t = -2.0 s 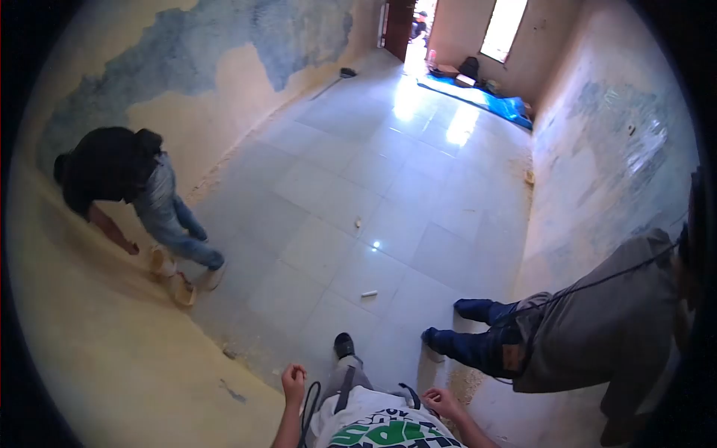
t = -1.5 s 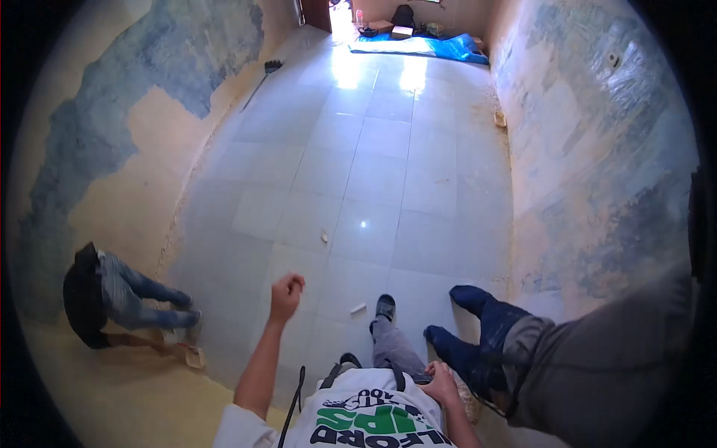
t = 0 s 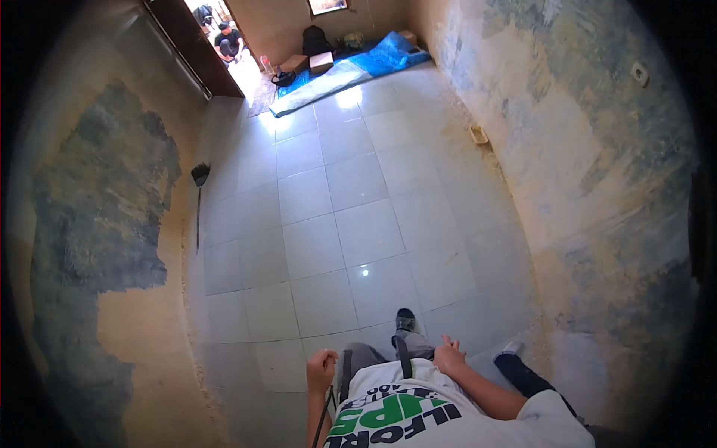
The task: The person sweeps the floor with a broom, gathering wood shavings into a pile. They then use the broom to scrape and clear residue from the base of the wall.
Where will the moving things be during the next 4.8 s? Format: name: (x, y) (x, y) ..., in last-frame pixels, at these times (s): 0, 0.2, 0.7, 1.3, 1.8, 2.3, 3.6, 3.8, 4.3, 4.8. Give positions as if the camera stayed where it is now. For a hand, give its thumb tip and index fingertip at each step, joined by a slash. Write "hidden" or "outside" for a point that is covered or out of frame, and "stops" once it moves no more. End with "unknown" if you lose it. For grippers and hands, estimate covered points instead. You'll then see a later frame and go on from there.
black smartphone: hidden hidden hidden (389, 158) (388, 98) (377, 58) (377, 17) (377, 12) (373, 11) (355, 26)
left hand: (329, 357)/(335, 358) (312, 334)/(318, 334) (282, 211)/(285, 213) (297, 136)/(301, 136) (306, 94)/(309, 95) (334, 39)/(337, 40) (367, 31)/(368, 35) (364, 28)/(366, 33) (361, 32)/(363, 36) (358, 30)/(360, 33)
right hand: (433, 364)/(438, 357) (420, 340)/(428, 336) (389, 284)/(398, 283) (392, 157)/(395, 167) (390, 94)/(396, 104) (370, 63)/(386, 55) unknown

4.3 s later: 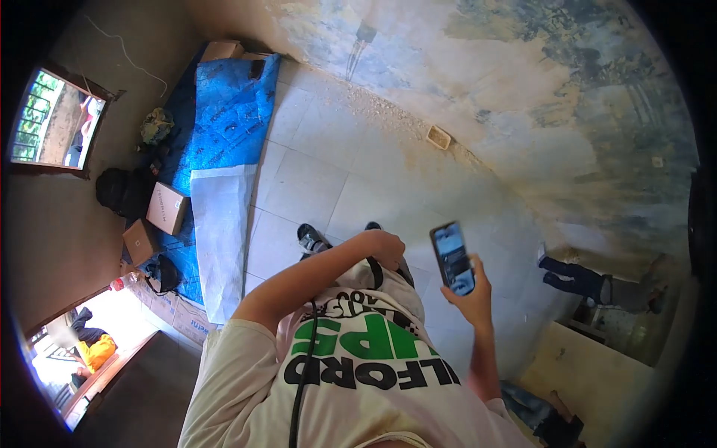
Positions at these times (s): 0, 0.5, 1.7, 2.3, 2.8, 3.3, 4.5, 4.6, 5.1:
black smartphone: (453, 259) (414, 296) hidden hidden hidden hidden hidden hidden hidden
left hand: (391, 267)/(387, 260) (389, 273)/(385, 266) (211, 225)/(211, 248) (246, 310)/(245, 307) (379, 407)/(369, 405) outside outside outside (368, 427)/(365, 426)
right hand: (454, 280)/(482, 252) (422, 299)/(426, 306) (434, 177)/(433, 182) (371, 118)/(380, 131) (313, 382)/(301, 390) (326, 269)/(324, 261) outside (322, 445)/(322, 443) (315, 426)/(316, 428)

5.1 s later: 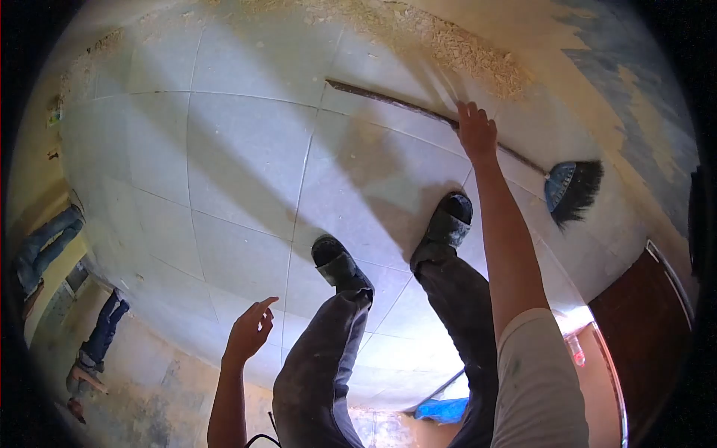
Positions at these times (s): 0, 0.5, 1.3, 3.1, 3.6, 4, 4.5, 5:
broom with blue head and wooden handle: (476, 133) (533, 278) (577, 361) (612, 252) (633, 286) (637, 258) (580, 158) (640, 300)
pile of tan shavings: (459, 50) (459, 50) (459, 50) outside outside outside outside (314, 1)
left hand: (270, 320)/(274, 300) outside/(408, 445) unknown
right hand: (461, 126)/(460, 111) (554, 302)/(551, 293) outside/(565, 444) unknown

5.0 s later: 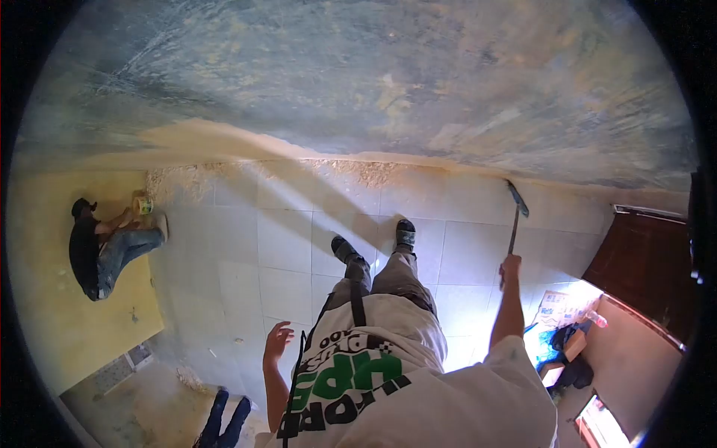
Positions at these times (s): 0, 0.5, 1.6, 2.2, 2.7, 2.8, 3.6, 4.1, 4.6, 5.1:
broom with blue head and wooden handle: (514, 228) (425, 217) (404, 222) (448, 250) (411, 224) (409, 217) (492, 228) (340, 207) (417, 258) (363, 217)
pile of tan shavings: (370, 172) (370, 172) (336, 185) (344, 185) (339, 179) (353, 179) (370, 171) (310, 165) (317, 171) (299, 174)
left hand: (286, 330)/(289, 323) (305, 411)/(311, 394) (220, 446)/(229, 447) (172, 392)/(180, 393) (209, 408)/(220, 415) outside/(232, 446) (261, 306)/(259, 298) (214, 261)/(218, 256) (208, 229)/(213, 226) (209, 273)/(213, 268)
right hand: (505, 254)/(501, 257) (425, 248)/(426, 252) (414, 243)/(417, 245) (479, 285)/(480, 275) (413, 232)/(414, 236) (411, 227)/(413, 231) (464, 244)/(461, 247) (335, 244)/(340, 238) (425, 307)/(427, 300) (377, 244)/(376, 244)

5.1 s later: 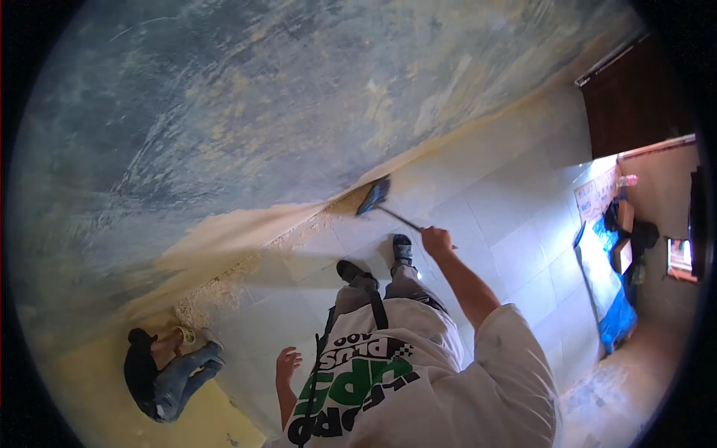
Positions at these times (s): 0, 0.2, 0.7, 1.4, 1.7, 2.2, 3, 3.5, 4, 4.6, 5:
broom with blue head and wooden handle: (403, 221) (393, 225) (491, 176) (405, 219) (462, 195) (391, 210) (440, 199) (401, 229) (426, 216) (409, 260) (484, 216)
pile of tan shavings: (328, 217) (315, 229) (341, 211) (334, 215) (341, 208) (338, 208) (346, 205) (322, 213) (331, 211) (328, 225) (343, 209)
left hand: (296, 353)/(296, 347) (308, 339)/(308, 333) (321, 365)/(320, 359) (328, 350)/(329, 345) (319, 345)/(320, 340) (314, 356)/(315, 351) (318, 333)/(320, 328) (279, 270)/(282, 265) (243, 271)/(248, 267) (287, 240)/(293, 237) (340, 226)/(344, 224)
right hand: (428, 234)/(428, 236) (437, 237)/(433, 235) (510, 207)/(509, 206) (447, 246)/(442, 241) (495, 227)/(492, 221) (413, 233)/(415, 234) (458, 220)/(458, 221) (448, 255)/(446, 254) (422, 245)/(421, 247) (437, 302)/(441, 300) (482, 255)/(482, 256)

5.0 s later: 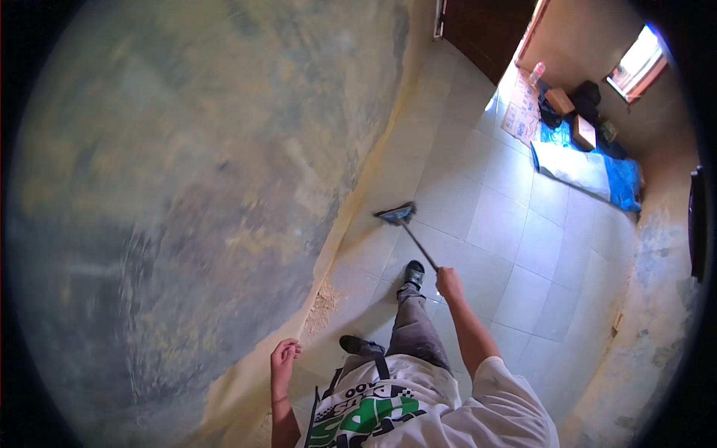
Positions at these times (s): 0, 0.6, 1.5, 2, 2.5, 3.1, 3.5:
broom with blue head and wooden handle: (418, 243) (447, 186) (490, 48) (467, 39) (451, 79) (500, 51) (473, 91)
left hand: (295, 346)/(298, 342) (363, 223)/(366, 220) (404, 73)/(405, 73) (455, 75)/(453, 73) (479, 81)/(475, 78) (525, 146)/(521, 141) (518, 112)/(514, 109)
right hand: (439, 276)/(441, 276) (499, 212)/(502, 209) (510, 68)/(510, 75) (483, 42)/(485, 44) (474, 74)/(474, 75) (513, 56)/(516, 58) (493, 80)/(492, 82)

